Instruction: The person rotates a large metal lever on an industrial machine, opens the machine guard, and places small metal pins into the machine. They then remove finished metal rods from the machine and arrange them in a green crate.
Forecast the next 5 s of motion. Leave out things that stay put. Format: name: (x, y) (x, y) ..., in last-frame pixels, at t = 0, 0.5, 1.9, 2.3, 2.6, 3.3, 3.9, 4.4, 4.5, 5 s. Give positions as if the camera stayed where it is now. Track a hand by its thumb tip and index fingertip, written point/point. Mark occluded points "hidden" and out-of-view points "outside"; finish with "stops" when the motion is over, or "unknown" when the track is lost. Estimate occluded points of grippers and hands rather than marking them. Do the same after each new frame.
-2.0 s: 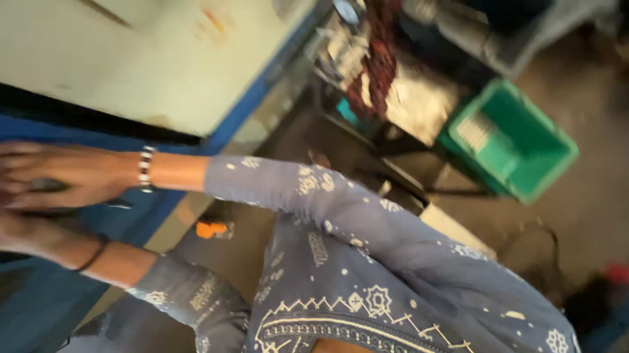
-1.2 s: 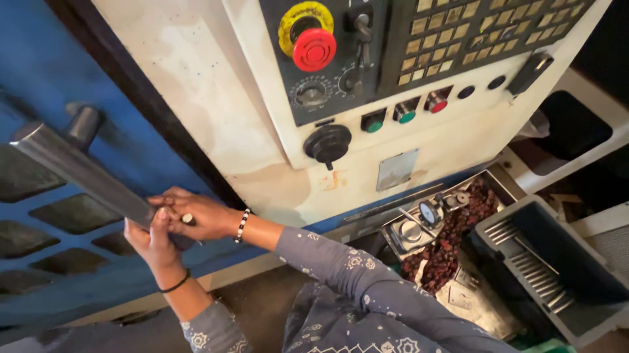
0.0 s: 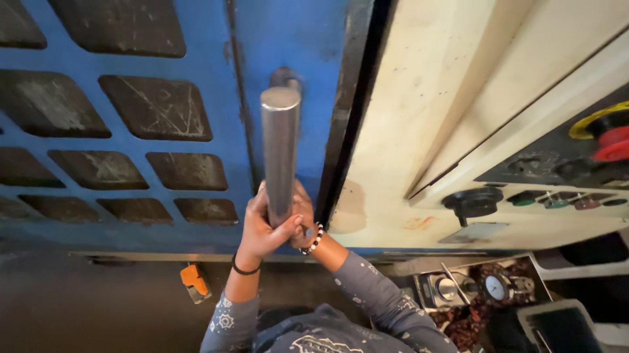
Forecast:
blue sliding machine door with steel handle: (177, 132) (187, 135) (236, 234) (332, 302) (431, 323) (474, 253) (509, 234) (505, 227) (509, 224) (510, 218)
dark steel pin with thin tip: hidden hidden (298, 242) (371, 271) (459, 291) (510, 263) (514, 258) (494, 249) (494, 248) (488, 245)
left hand: (298, 217)/(294, 197) (301, 230)/(297, 203) (300, 234)/(287, 212) (396, 271)/(377, 244) (491, 282)/(466, 257) (529, 248)/(512, 230) (539, 247)/(516, 228) (548, 243)/(523, 223) (553, 244)/(529, 226) (559, 241)/(536, 222)
right hand: (289, 221)/(271, 201) (288, 224)/(275, 201) (281, 249)/(272, 211) (359, 286)/(346, 246) (449, 299)/(435, 257) (499, 262)/(493, 236) (509, 263)/(503, 229) (488, 256)/(483, 217) (488, 255)/(483, 216) (487, 254)/(474, 220)

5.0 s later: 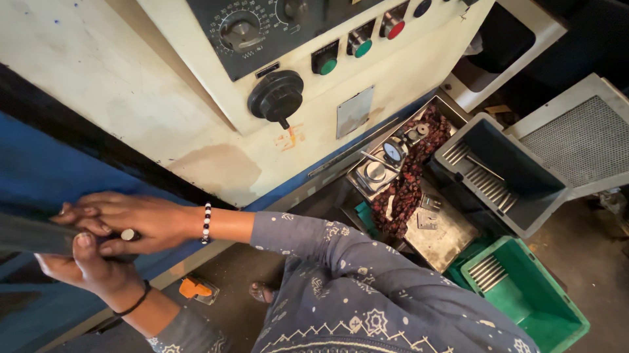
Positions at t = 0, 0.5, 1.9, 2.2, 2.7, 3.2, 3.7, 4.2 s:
blue sliding machine door with steel handle: (49, 226) (40, 212) outside outside outside outside outside outside
dark steel pin with thin tip: (129, 235) (125, 230) outside outside outside (96, 311) (59, 272) (57, 239)
left hand: (82, 233)/(69, 217) (71, 227)/(63, 215) outside outside outside outside outside outside
right hand: (105, 257)/(77, 226) (100, 252)/(71, 222) outside outside outside (91, 281)/(90, 292) (43, 247)/(47, 249) (45, 231)/(51, 233)

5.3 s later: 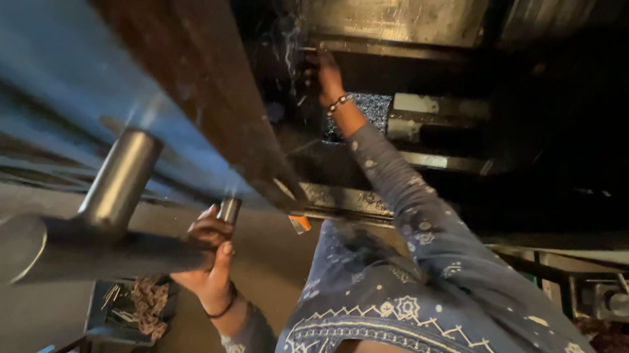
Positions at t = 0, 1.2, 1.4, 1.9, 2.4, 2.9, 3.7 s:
blue sliding machine door with steel handle: (108, 118) (120, 135) (133, 155) (154, 242) (157, 249) (160, 257) (147, 151)
shiny machined steel rod: (308, 49) (314, 78) (316, 76) (332, 74) (324, 63) (332, 81) (332, 87)
left hand: (229, 238)/(215, 236) (224, 221)/(206, 222) (226, 221)/(201, 221) (217, 245)/(186, 249) (203, 246)/(169, 253) (210, 252)/(182, 262) (223, 224)/(215, 226)
right hand: (318, 30)/(308, 36) (331, 23)/(314, 29) (318, 21)/(311, 31) (318, 75)/(345, 48) (312, 90)/(329, 43) (315, 96)/(330, 47) (314, 98)/(335, 48)

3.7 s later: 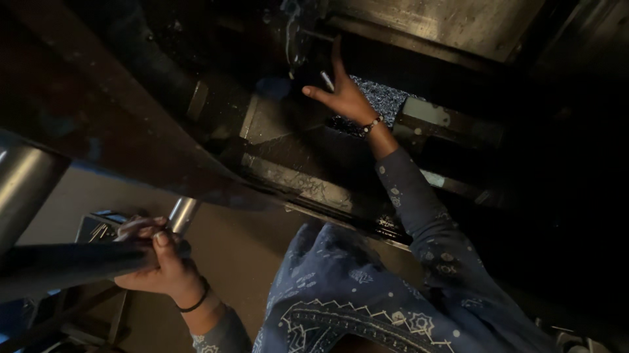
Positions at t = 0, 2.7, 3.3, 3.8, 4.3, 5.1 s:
blue sliding machine door with steel handle: (79, 137) (318, 298) (403, 302) (402, 292) (411, 304) (389, 280)
shiny machined steel rod: (328, 82) outside outside outside stops
left hand: (159, 228)/(154, 227) (316, 310)/(288, 306) (385, 327)/(347, 314) (379, 312)/(328, 321) (390, 332)/(348, 334) (370, 306)/(321, 309)
right hand: (305, 92)/(341, 38) outside outside outside outside outside

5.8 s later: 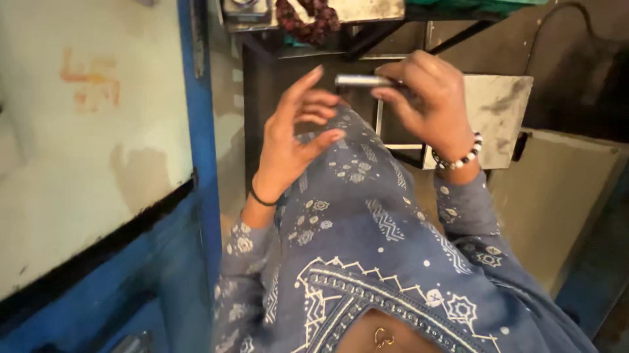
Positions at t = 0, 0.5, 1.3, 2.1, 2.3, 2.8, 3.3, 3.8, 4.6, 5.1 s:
shiny machined steel rod: (369, 81) (488, 2) outside outside outside outside hidden hidden hidden hidden
left hand: (339, 132)/(315, 78) (467, 32)/outside outside outside (387, 19)/outside (367, 79)/(367, 63) (367, 173)/(368, 167) (464, 264)/(477, 263) outside outside
right hand: (377, 94)/(388, 76) (512, 9)/outside outside outside outside (434, 1)/outside (379, 159)/(377, 150) (420, 268)/(423, 261) outside outside

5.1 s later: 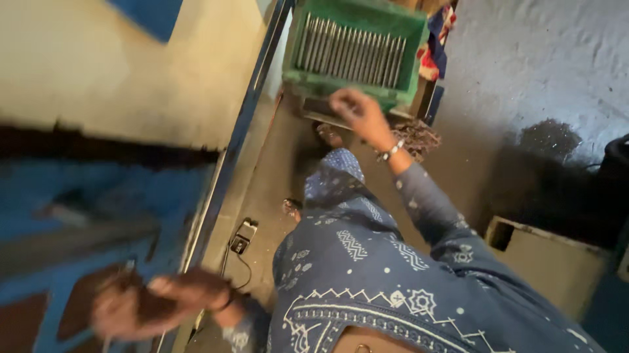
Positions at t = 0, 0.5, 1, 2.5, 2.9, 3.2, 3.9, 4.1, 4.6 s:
worn blue sliding machine door with steel handle: (88, 245) hidden hidden outside outside outside outside outside outside
dark steel pin with thin tip: hidden hidden hidden (108, 178) (19, 233) (5, 239) outside outside outside
right hand: (335, 104)/(333, 99) outside outside (87, 168)/(83, 171) outside outside outside outside outside

